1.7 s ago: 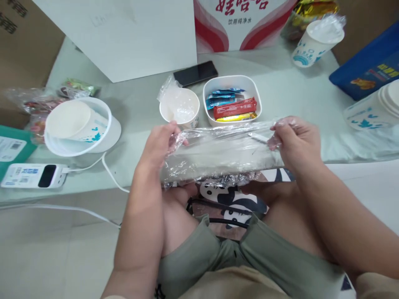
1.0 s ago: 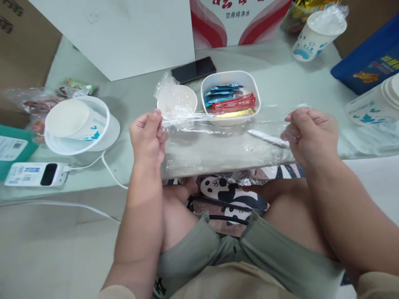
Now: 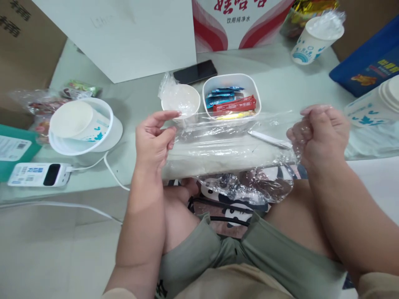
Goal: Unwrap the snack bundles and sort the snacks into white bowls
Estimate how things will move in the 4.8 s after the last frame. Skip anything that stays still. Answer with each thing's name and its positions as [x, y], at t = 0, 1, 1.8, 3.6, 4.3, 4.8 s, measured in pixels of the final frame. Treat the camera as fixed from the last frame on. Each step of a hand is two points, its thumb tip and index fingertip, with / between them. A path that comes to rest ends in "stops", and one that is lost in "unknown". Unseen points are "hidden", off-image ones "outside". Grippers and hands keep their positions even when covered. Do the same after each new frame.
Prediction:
clear plastic wrap sheet: [234, 156] [215, 172] [233, 141] [221, 141] [224, 141] [208, 149]
left hand: [178, 128]/[172, 115] [175, 113]/[174, 130] [192, 131]/[189, 140] [152, 104]/[178, 129] [190, 133]/[187, 114] [193, 148]/[186, 112]
right hand: [312, 105]/[306, 118] [273, 124]/[272, 122] [273, 120]/[283, 120] unknown

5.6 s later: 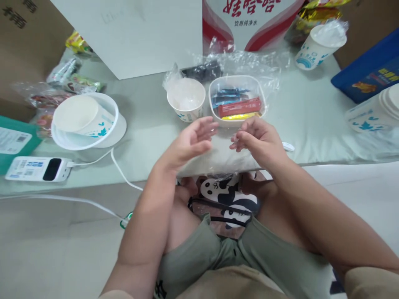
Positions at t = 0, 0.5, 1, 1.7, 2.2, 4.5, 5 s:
clear plastic wrap sheet: [234, 96] [227, 161] [230, 134] [227, 139] [224, 137] hidden hidden
left hand: [212, 135]/[212, 122] [212, 131]/[212, 135] [221, 127]/[208, 112] [220, 134]/[217, 130] [207, 132]/[204, 123] [213, 153]/[212, 161] [117, 228]/[136, 220]
right hand: [232, 133]/[241, 133] [254, 135]/[249, 141] [243, 132]/[252, 118] [238, 131]/[239, 134] [235, 137]/[242, 133] [183, 113]/[188, 110] unknown

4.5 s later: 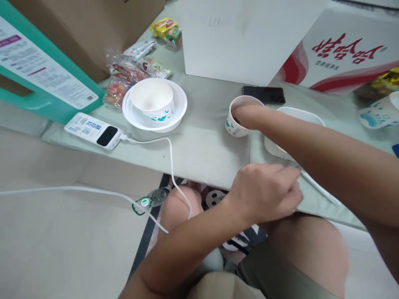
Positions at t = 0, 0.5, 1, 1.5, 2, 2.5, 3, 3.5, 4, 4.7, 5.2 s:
bundle of red, green and white snack sticks: [155, 68] [155, 68] [155, 68] [150, 68] [160, 40] [284, 150] [279, 149] [282, 149] [287, 151] [277, 148] [260, 131]
white utility knife: [320, 189] [320, 189] [320, 189] [320, 189] [320, 189] [320, 189] [301, 179] [309, 178] [294, 160] [289, 165] [286, 182]
left hand: [288, 182]/[284, 190] [151, 213]/[167, 211] [226, 95]/[231, 98] [167, 93]/[177, 92] [183, 102]/[189, 109] [293, 156]/[279, 146] [306, 160]/[277, 122] [285, 171]/[298, 155] [292, 178]/[296, 163] [284, 167]/[298, 151] [285, 152]/[276, 131]

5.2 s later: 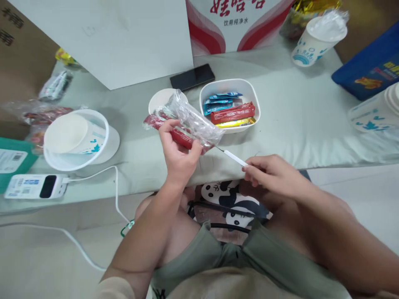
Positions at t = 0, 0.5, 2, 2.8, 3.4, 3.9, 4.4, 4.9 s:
bundle of red, green and white snack sticks: [184, 125] [195, 139] [215, 154] [216, 156] [216, 161] [216, 162] [215, 173] [271, 143]
clear plastic wrap sheet: hidden hidden [219, 144] [215, 146] [223, 150] [223, 147] [223, 151] [220, 170]
white utility knife: [237, 159] [269, 138] [276, 136] stops
left hand: [202, 139]/[181, 124] [205, 153]/[196, 134] [199, 146]/[199, 146] [187, 121]/[186, 128] [190, 120]/[187, 129] [190, 120]/[186, 129] [185, 118]/[183, 128] [189, 122]/[188, 130]
right hand: [242, 168]/[248, 180] [277, 139]/[275, 134] [228, 158]/[219, 141] [228, 169]/[224, 167] [222, 185]/[217, 184] [225, 168]/[219, 151] [231, 173]/[225, 171] [257, 157]/[269, 156]

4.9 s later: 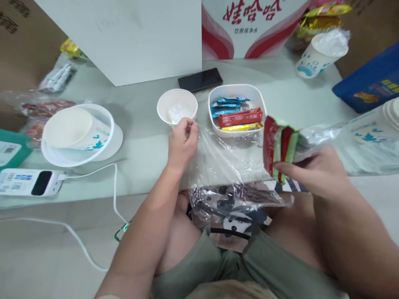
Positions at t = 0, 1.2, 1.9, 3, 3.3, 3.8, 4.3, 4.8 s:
bundle of red, green and white snack sticks: [282, 148] [237, 107] stops
clear plastic wrap sheet: [228, 173] [220, 171] [210, 178] [269, 174] [240, 166] [250, 146] [246, 152] [239, 147]
left hand: [199, 123]/[197, 130] [211, 130]/[206, 136] [181, 114]/[175, 121] [218, 140]/[210, 140] [210, 124]/[198, 127] [205, 131]/[197, 131] [208, 129]/[200, 142] [204, 144]/[202, 121]
right hand: [269, 162]/[280, 161] [245, 149]/[247, 128] [259, 203]/[269, 209] [343, 127]/[300, 129] [266, 167]/[259, 159] [299, 138]/[303, 147] [296, 132]/[293, 154] [281, 141]/[290, 141]

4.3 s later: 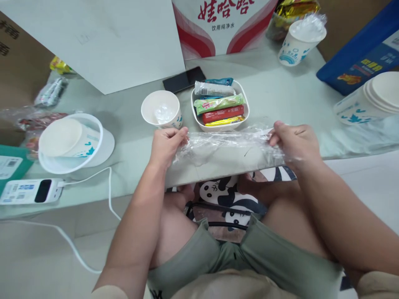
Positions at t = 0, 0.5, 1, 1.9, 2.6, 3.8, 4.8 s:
clear plastic wrap sheet: [228, 145] [220, 141] [213, 155] [223, 154] [224, 155] [228, 153] [217, 140]
left hand: [189, 127]/[184, 140] [185, 141]/[182, 119] [186, 146]/[183, 117] [213, 141]/[214, 137] [213, 149]/[208, 137] [214, 151]/[207, 139] [179, 134]/[179, 136]
right hand: [271, 121]/[272, 142] [261, 132]/[270, 131] [269, 131]/[279, 119] [238, 137]/[235, 137] [235, 147]/[242, 125] [249, 144]/[245, 145] [221, 144]/[228, 144]

